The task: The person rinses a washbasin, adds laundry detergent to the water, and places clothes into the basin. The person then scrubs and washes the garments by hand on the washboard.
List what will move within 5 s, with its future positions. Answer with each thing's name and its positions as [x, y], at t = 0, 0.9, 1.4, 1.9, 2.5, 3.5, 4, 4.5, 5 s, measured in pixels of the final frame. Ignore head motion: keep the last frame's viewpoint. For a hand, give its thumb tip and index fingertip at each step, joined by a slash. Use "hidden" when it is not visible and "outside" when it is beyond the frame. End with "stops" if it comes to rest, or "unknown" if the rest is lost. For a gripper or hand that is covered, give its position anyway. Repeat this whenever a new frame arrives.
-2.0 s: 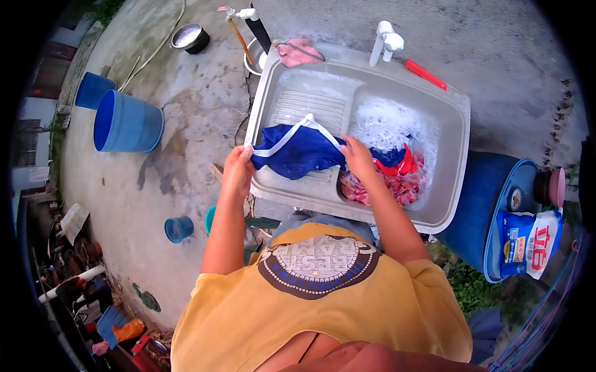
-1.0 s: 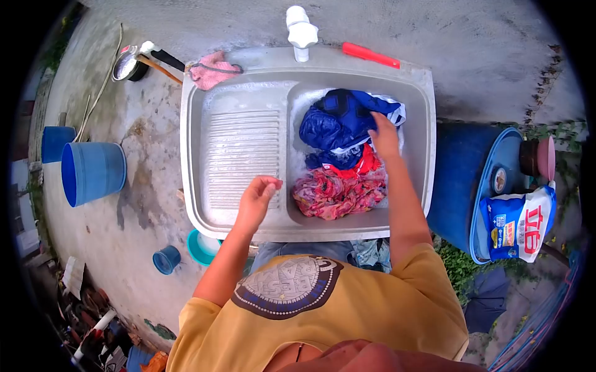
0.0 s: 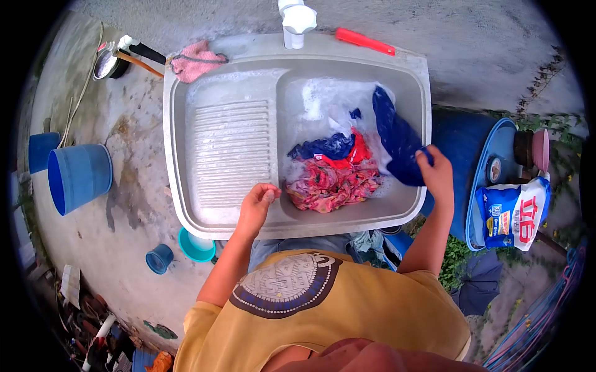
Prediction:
blue garment with white trim: [399, 139] [381, 154] stops
navy garment with white panel: [323, 148] [338, 153] [286, 155] [291, 152] [349, 122] [319, 117] [322, 137] [301, 150] [287, 142]
red garment with lettered waistband: [352, 154] [352, 154] [341, 157] [361, 175] stops
left hand: [273, 192]/[276, 190] [316, 158]/[311, 139] [267, 141]/[279, 141] [263, 126]/[303, 129] [316, 152]/[300, 113] [309, 117]/[303, 115] [330, 142]/[317, 134] [302, 156]/[304, 156] [294, 179]/[264, 122]
right hand: [417, 155]/[420, 153] [350, 140]/[351, 146] [348, 183]/[347, 177] [310, 157]/[306, 137] [384, 103]/[377, 97] [315, 153]/[319, 147] [307, 132]/[300, 126] [315, 140]/[320, 130] [295, 148]/[290, 117]

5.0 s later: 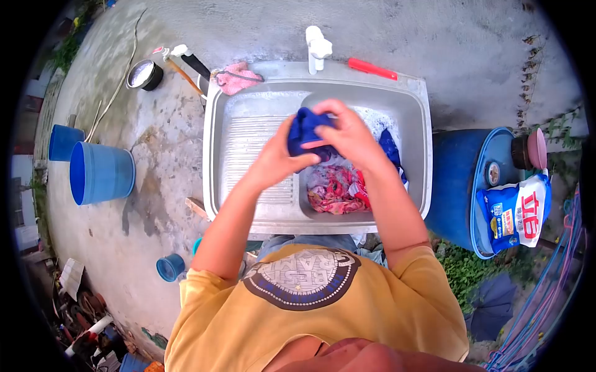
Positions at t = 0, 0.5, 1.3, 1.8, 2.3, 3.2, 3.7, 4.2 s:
navy garment with white panel: [310, 135] [253, 153] [257, 168] [252, 175] [253, 169] [258, 153] [261, 174] [259, 177]
left hand: [315, 157]/[295, 118] [225, 149]/[235, 145] [255, 154]/[251, 149] [259, 177]/[255, 173] [253, 163]/[250, 158] [253, 130]/[249, 132] [261, 172]/[257, 172] [261, 183]/[258, 181]
right hand: [317, 132]/[314, 111] [278, 139]/[274, 129] [258, 152]/[260, 151] [258, 174]/[258, 168] [262, 166]/[261, 156] [256, 128]/[258, 127] [261, 169]/[262, 168] [266, 186]/[264, 181]

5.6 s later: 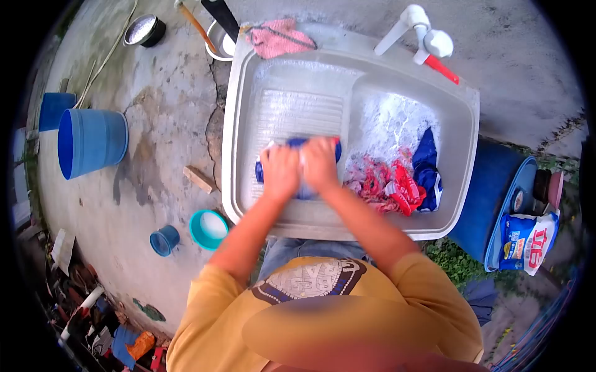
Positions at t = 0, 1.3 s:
navy garment with white panel: [300, 166] [307, 175]
left hand: [300, 163]/[296, 160] [301, 178]/[295, 167]
right hand: [299, 158]/[304, 155] [307, 146]/[312, 130]

